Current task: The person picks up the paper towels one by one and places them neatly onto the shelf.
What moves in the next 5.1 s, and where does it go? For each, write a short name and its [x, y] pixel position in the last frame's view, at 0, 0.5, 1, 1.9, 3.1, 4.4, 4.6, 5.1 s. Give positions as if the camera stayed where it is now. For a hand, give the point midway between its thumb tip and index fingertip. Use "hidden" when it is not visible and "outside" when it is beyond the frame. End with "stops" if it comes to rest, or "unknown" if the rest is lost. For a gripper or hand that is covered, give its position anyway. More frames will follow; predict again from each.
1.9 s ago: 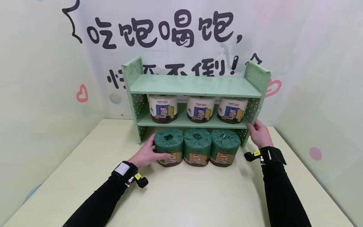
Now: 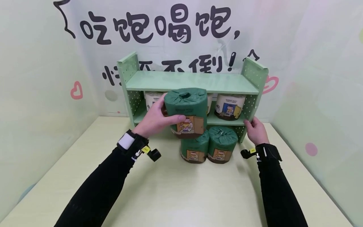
green wrapped paper roll: [187, 113] [197, 93] [196, 73] [207, 72] [227, 70] stops
left hand: [177, 105] [187, 85] [183, 68] [196, 65] [211, 77] [182, 126] [180, 131] [183, 140]

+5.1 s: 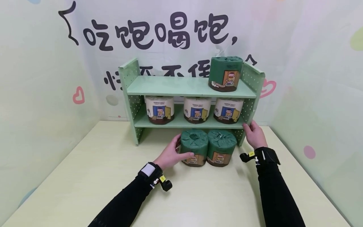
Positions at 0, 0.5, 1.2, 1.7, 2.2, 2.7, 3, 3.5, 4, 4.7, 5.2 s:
green wrapped paper roll: [194, 148] [194, 150] [193, 151] [193, 152] [193, 152] [194, 152] [195, 150] [196, 145] [197, 129] [191, 88] [189, 81]
left hand: [182, 143] [184, 145] [186, 147] [185, 147] [185, 146] [184, 144] [186, 142] [187, 136] [187, 121] [181, 80] [180, 72]

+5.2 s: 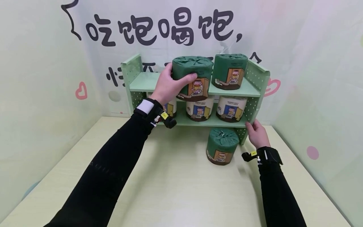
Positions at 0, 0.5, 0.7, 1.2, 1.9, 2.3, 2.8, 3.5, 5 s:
green wrapped paper roll: [192, 78] [192, 75] [192, 74] [193, 72] stops
left hand: [183, 70] [180, 68] [180, 67] [182, 66] [182, 66] [179, 64] [185, 74] [200, 104] [213, 138]

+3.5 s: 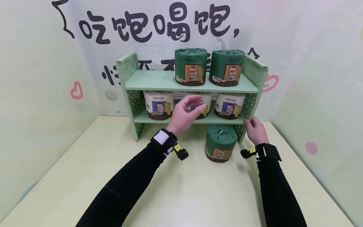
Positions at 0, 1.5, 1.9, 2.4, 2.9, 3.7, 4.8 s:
green wrapped paper roll: [221, 144] [221, 144] [219, 145] [215, 149] [215, 151] [213, 152] [200, 148]
left hand: [197, 102] [211, 136] [208, 137] [208, 143] [206, 145] [205, 146] [192, 139]

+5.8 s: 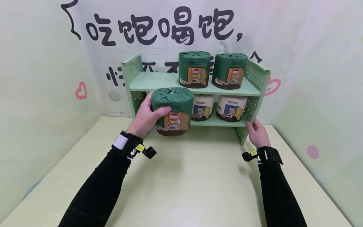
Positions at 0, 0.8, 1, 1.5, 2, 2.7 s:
green wrapped paper roll: [173, 112] [153, 77] [154, 76] [158, 72] [158, 70] [157, 69]
left hand: [163, 100] [142, 65] [143, 65] stops

